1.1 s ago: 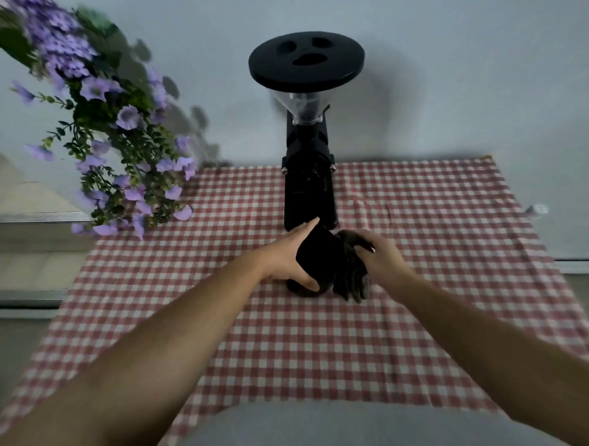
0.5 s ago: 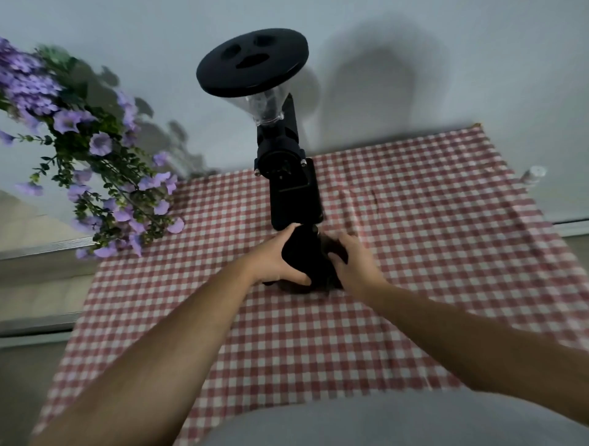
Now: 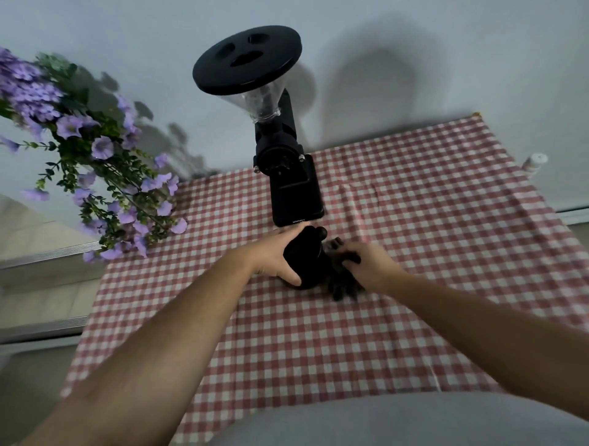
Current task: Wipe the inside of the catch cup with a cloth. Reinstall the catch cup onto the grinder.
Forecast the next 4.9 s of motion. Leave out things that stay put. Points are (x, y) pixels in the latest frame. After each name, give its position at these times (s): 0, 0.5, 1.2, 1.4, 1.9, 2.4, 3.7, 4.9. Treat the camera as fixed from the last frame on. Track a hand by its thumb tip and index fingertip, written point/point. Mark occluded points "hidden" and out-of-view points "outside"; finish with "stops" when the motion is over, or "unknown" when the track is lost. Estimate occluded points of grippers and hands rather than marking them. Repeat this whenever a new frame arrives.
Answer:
black catch cup: (305, 257) (300, 261) (300, 260) (303, 256) (306, 254) (302, 252) (299, 254) (299, 230)
dark cloth: (341, 269) (347, 283) (331, 259) (338, 250) (326, 240) (343, 264) (370, 251) (370, 248)
left hand: (302, 283)/(307, 220) (312, 282)/(285, 215) (313, 283)/(287, 226) (316, 280)/(288, 217) (315, 280)/(298, 214) (313, 275)/(294, 210) (313, 271)/(271, 227) (266, 226)/(267, 218)
right hand: (347, 257)/(334, 250) (349, 257)/(334, 252) (334, 256)/(319, 242) (341, 232)/(325, 222) (330, 244)/(310, 236) (328, 243)/(311, 251) (347, 224)/(337, 221) (327, 209)/(322, 212)

